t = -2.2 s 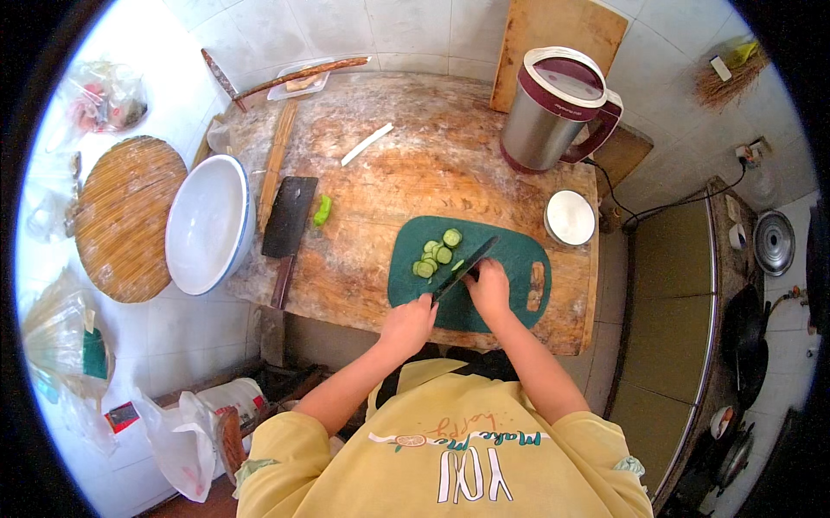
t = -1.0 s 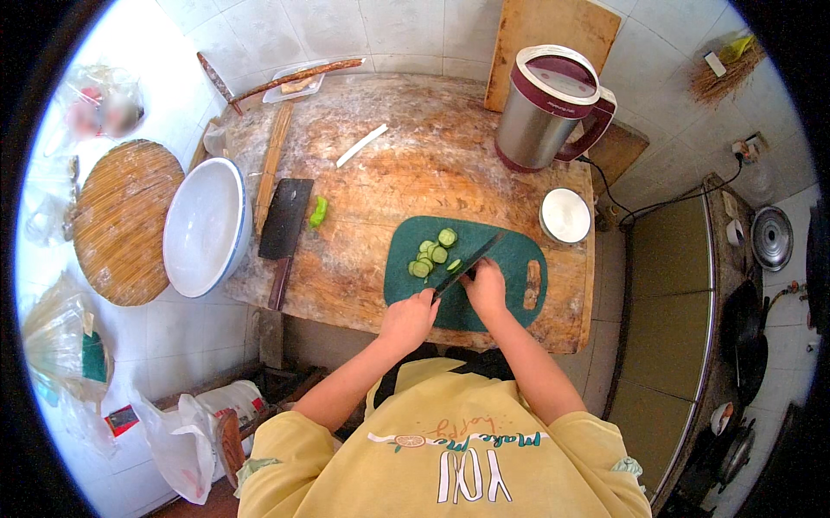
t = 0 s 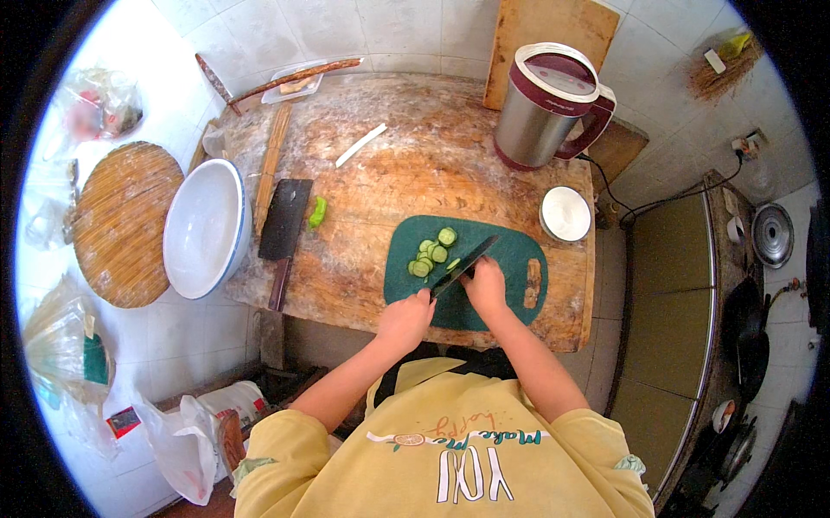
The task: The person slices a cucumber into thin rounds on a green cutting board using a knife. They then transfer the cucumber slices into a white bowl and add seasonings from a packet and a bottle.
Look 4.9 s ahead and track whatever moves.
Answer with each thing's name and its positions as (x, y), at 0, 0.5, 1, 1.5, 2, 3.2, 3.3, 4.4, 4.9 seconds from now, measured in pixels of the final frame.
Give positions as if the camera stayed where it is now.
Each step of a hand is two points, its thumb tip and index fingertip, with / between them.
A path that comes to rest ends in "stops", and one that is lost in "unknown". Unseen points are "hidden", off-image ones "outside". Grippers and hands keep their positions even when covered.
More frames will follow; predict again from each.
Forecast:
left hand: (433, 303)/(421, 303) (436, 292)/(426, 290) (436, 298)/(425, 294) (420, 308)/(410, 302) (430, 305)/(420, 300) (442, 290)/(431, 289) (442, 289)/(431, 288) (439, 290)/(438, 266) (435, 295)/(427, 292)

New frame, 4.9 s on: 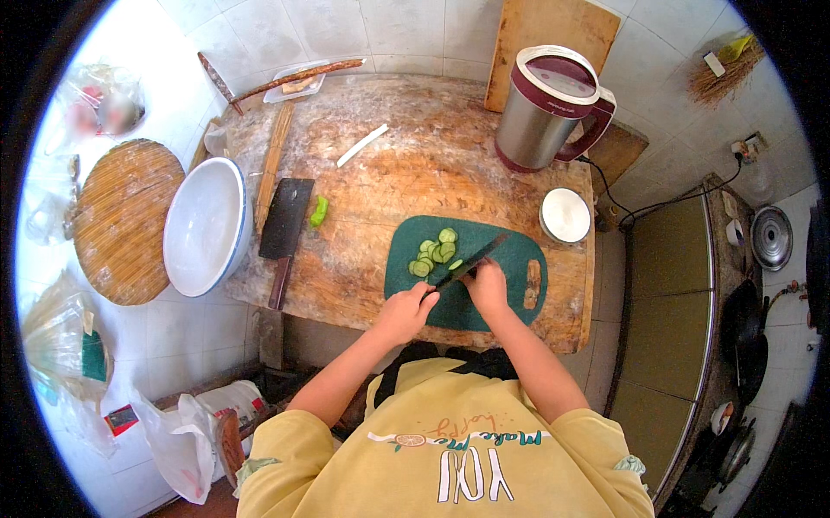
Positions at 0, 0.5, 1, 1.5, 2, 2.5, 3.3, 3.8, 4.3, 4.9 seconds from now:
left hand: (435, 295)/(427, 292) (431, 298)/(420, 299) (440, 288)/(428, 290) (448, 282)/(437, 282) (446, 279)/(441, 264) (440, 294)/(431, 290) (435, 300)/(422, 300) (445, 286)/(434, 284) (444, 285)/(440, 276) (438, 294)/(431, 289)

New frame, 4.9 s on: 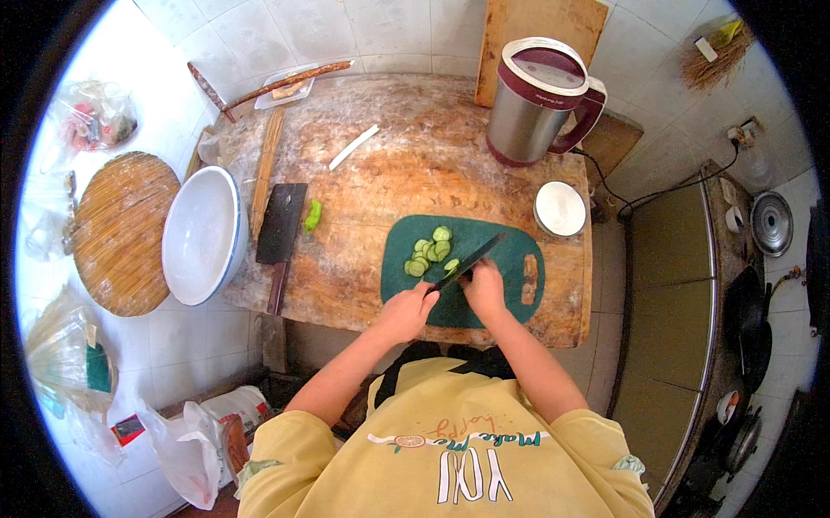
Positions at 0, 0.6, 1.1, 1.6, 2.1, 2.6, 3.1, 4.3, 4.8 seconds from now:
black kitchen knife: (464, 265) (467, 261) (471, 250) (444, 266) (446, 256) (457, 252) (462, 255) (468, 259) (460, 265)
left hand: (434, 293)/(428, 288) (441, 289)/(431, 286) (448, 282)/(438, 273) (446, 274)/(443, 255) (437, 271)/(436, 262) (446, 280)/(438, 260) (450, 286)/(438, 265) (437, 290)/(430, 292) (429, 293)/(420, 298)

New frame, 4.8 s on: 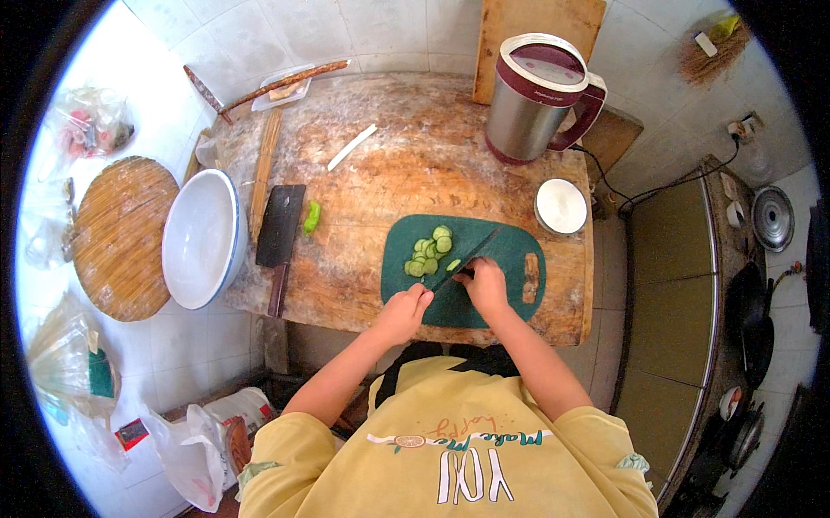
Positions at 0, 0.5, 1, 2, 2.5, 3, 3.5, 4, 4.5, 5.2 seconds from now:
left hand: (430, 294)/(421, 298) (430, 287)/(422, 294) (436, 294)/(424, 299) (447, 280)/(445, 262) (449, 282)/(449, 263) (442, 286)/(440, 282) (442, 296)/(436, 292) (446, 289)/(437, 292) (451, 279)/(448, 261) (449, 295)/(440, 292)

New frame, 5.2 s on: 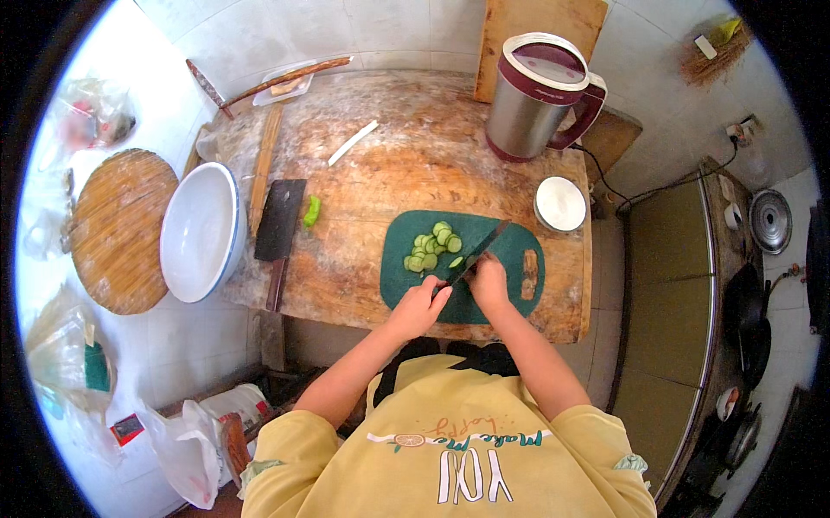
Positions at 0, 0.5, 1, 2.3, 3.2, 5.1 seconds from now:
left hand: (449, 290)/(440, 288) (440, 292)/(432, 291) (449, 282)/(437, 284) (446, 293)/(435, 290) (444, 284)/(433, 285) (454, 277)/(456, 262)

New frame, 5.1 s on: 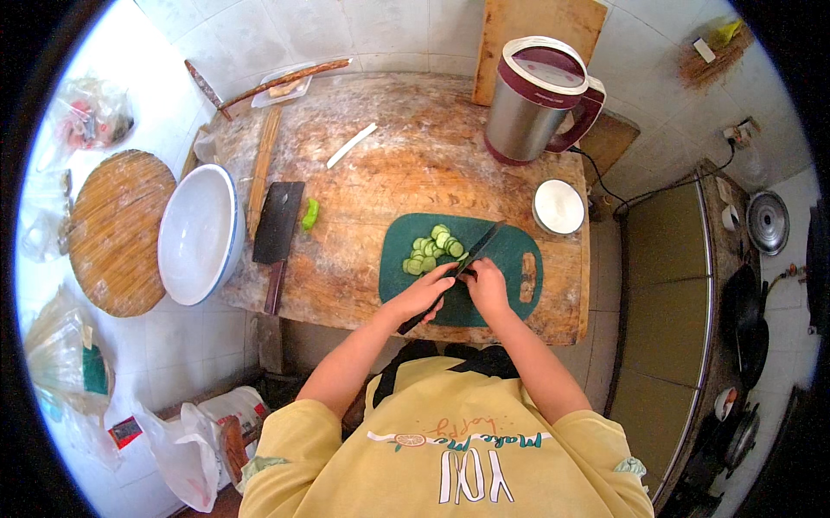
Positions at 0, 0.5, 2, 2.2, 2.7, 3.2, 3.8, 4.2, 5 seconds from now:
left hand: (453, 280)/(454, 265) (449, 289)/(443, 284) (452, 287)/(443, 286) (455, 284)/(447, 278) (457, 285)/(459, 263) (457, 285)/(454, 256) (451, 280)/(445, 254) (454, 278)/(453, 262) (452, 306)/(443, 292)

